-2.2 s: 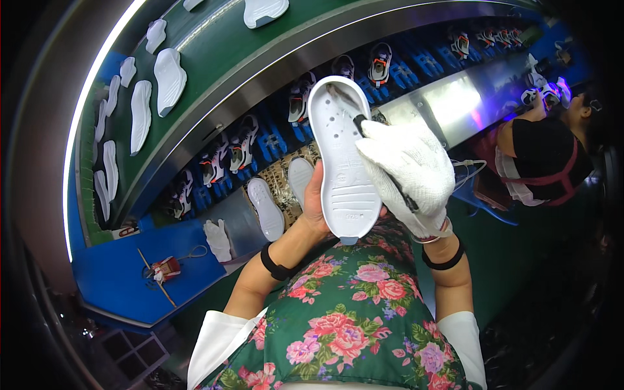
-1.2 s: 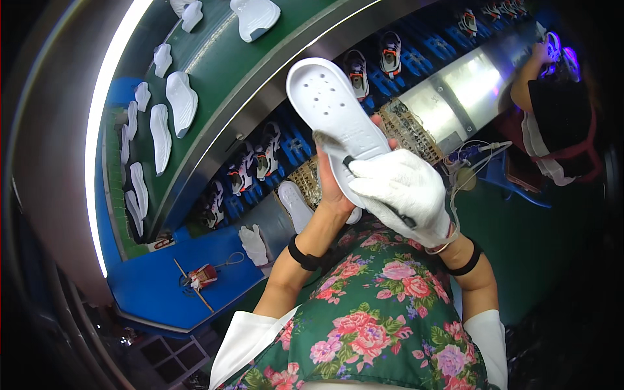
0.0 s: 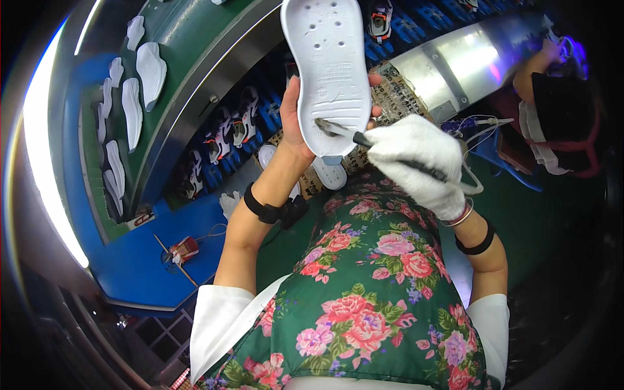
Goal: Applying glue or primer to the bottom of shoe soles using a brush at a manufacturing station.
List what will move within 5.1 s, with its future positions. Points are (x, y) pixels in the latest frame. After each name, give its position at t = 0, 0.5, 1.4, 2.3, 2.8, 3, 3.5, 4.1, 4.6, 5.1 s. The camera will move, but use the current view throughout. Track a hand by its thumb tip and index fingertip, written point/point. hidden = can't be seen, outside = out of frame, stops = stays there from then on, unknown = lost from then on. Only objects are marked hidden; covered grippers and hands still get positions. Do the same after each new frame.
glue brush with black handle: (361, 138) (360, 156) (415, 85) (434, 131) (454, 125) (464, 121) (452, 116) (320, 98) (264, 112) (255, 166)
white shoe sole: (330, 73) (361, 74) (374, 102) outside outside outside outside hidden hidden hidden
white shoe sole: hidden hidden hidden hidden hidden hidden outside (316, 116) (293, 143) (286, 143)
left hand: (281, 72)/(353, 56) (310, 61)/(376, 69) (341, 88)/(393, 99) outside unknown
right hand: (379, 170)/(376, 158) (385, 191)/(371, 182) (426, 110)/(427, 96) (446, 141)/(447, 131) (468, 137)/(470, 127) (479, 132)/(482, 122) (467, 127)/(470, 117) (341, 111)/(340, 92) (291, 144)/(267, 138) (288, 189)/(263, 182)

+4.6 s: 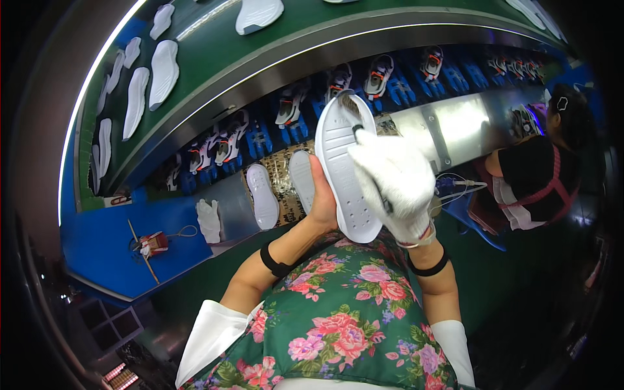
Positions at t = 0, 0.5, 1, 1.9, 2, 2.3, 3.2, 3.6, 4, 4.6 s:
glue brush with black handle: (358, 130) (323, 176) (343, 165) (342, 192) (343, 192) (337, 204) (377, 177) (377, 181) (393, 139) (371, 156)
white shoe sole: (346, 168) (332, 167) (324, 166) (317, 141) (319, 141) (342, 152) (344, 168) (350, 169) (365, 165) (358, 158)
left hand: (306, 154)/(361, 143) (289, 160)/(341, 147) (273, 156)/(336, 140) (263, 129)/(331, 124) (269, 126)/(336, 123) (297, 118)/(361, 136) (340, 166)/(357, 164) (300, 169)/(347, 156) (328, 159)/(377, 160) (332, 159)/(373, 156)
right hand: (367, 165)/(360, 151) (346, 204)/(334, 191) (361, 196)/(355, 179) (355, 232)/(350, 222) (355, 227)/(350, 219) (354, 229)/(349, 223) (385, 193)/(386, 184) (385, 200)/(387, 189) (400, 177)/(399, 156) (381, 200)/(376, 183)

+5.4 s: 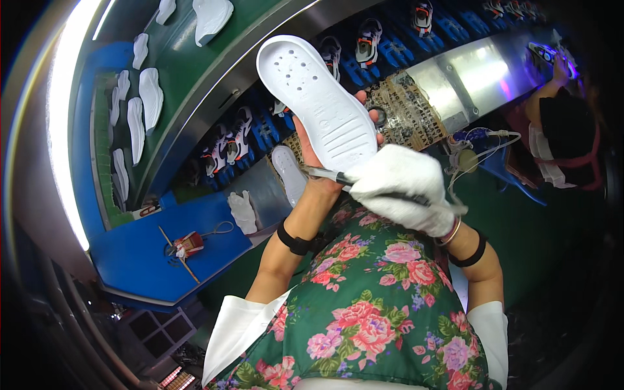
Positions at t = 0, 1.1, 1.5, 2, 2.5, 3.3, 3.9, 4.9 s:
glue brush with black handle: (343, 178) (364, 184) (358, 188) (354, 185) (382, 104) (344, 201) (358, 128) (387, 147)
white shoe sole: (322, 109) (338, 103) (340, 97) (326, 95) (356, 120) (303, 114) (340, 124) (297, 157)
left hand: (285, 116)/(351, 88) (296, 101)/(362, 88) (303, 94)/(363, 85) (303, 96)/(358, 86) (318, 118)/(366, 113) (282, 109)/(338, 91) (309, 125)/(364, 113) (286, 163)/(312, 149)
right hand: (368, 189)/(360, 179) (386, 200)/(380, 190) (384, 205)/(377, 195) (377, 193)/(374, 182) (395, 140)/(384, 131) (367, 204)/(366, 198) (383, 159)/(366, 152) (401, 152)/(398, 142)

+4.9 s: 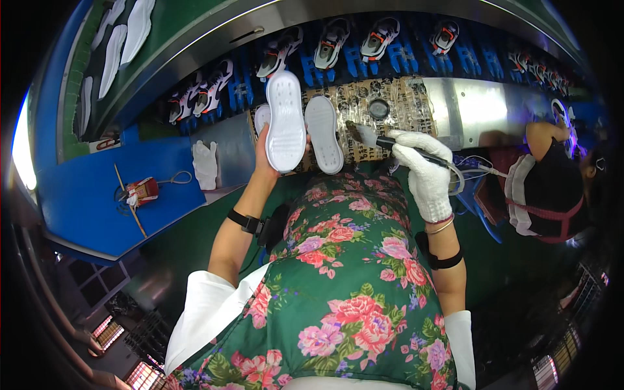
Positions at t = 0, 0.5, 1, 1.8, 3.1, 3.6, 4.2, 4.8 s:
glue brush with black handle: (385, 142) (376, 142) (381, 147) (397, 154) (504, 177) (478, 190) (481, 184) (472, 192)
white shoe sole: (286, 122) (300, 136) stops
white shoe sole: (325, 135) (325, 135) (325, 135) (336, 129) (511, 213) (509, 196) (481, 189) (464, 184)
left hand: (267, 123)/(298, 117) (287, 136)/(310, 133) (284, 173)/(298, 177) (345, 160)/(345, 155) (404, 133)/(485, 163) (423, 155)/(460, 145) (392, 144)/(438, 128) (369, 134)/(430, 129)
right hand: (397, 152)/(398, 141) (389, 147)/(389, 136) (392, 151)/(393, 140) (408, 160)/(408, 149) (504, 198)/(513, 190) (476, 223)/(488, 211) (470, 224)/(481, 215) (466, 220)/(475, 214)

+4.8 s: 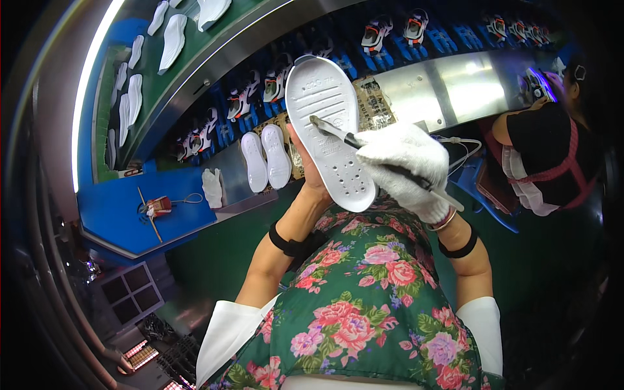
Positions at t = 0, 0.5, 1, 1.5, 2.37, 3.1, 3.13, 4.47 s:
glue brush with black handle: (352, 140) (338, 177) (354, 172) (342, 173) (367, 147) (349, 127) (347, 123) (332, 132)
white shoe sole: (330, 134) (319, 123) (318, 112) (342, 115) (337, 150) (332, 137) (334, 137) (321, 109)
left hand: (278, 130)/(341, 111) (270, 123)/(340, 112) (263, 107)/(330, 91) (293, 87)/(364, 99) (347, 143)/(362, 131) (309, 135)/(362, 128) (311, 136)/(363, 129) (287, 114)/(344, 93)
right hand: (366, 173)/(363, 161) (358, 199)/(351, 194) (365, 190)/(364, 181) (359, 202)/(353, 195) (382, 154)/(380, 146) (369, 160)/(361, 141) (369, 160)/(358, 138) (351, 166)/(342, 152)

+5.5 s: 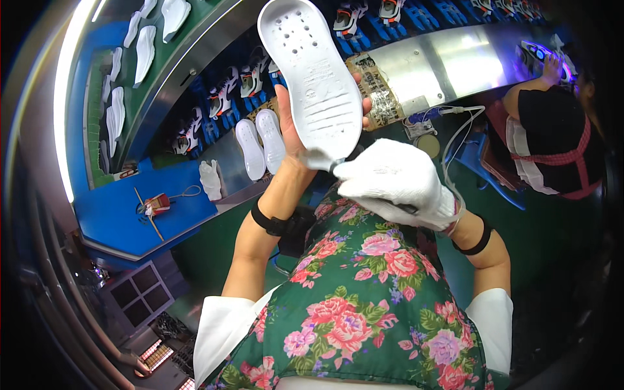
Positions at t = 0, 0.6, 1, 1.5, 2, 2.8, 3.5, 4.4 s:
glue brush with black handle: (336, 167) (340, 151) (337, 166) (341, 152) (381, 49) (359, 125) (371, 130) (423, 137)
white shoe sole: (315, 80) (330, 78) (342, 79) (335, 77) (351, 108) (270, 127) (263, 139) hidden
left hand: (267, 88)/(344, 70) (275, 77)/(342, 65) (285, 83)/(354, 76) (285, 73)/(344, 63) (315, 101)/(367, 103) (250, 139)/(271, 120) (263, 185)/(278, 175) unknown
right hand: (360, 182)/(354, 176) (368, 183)/(352, 171) (362, 195)/(350, 192) (364, 163)/(361, 152) (397, 82)/(389, 65) (370, 125)/(365, 115) (380, 128)/(377, 121) (433, 146)/(435, 136)

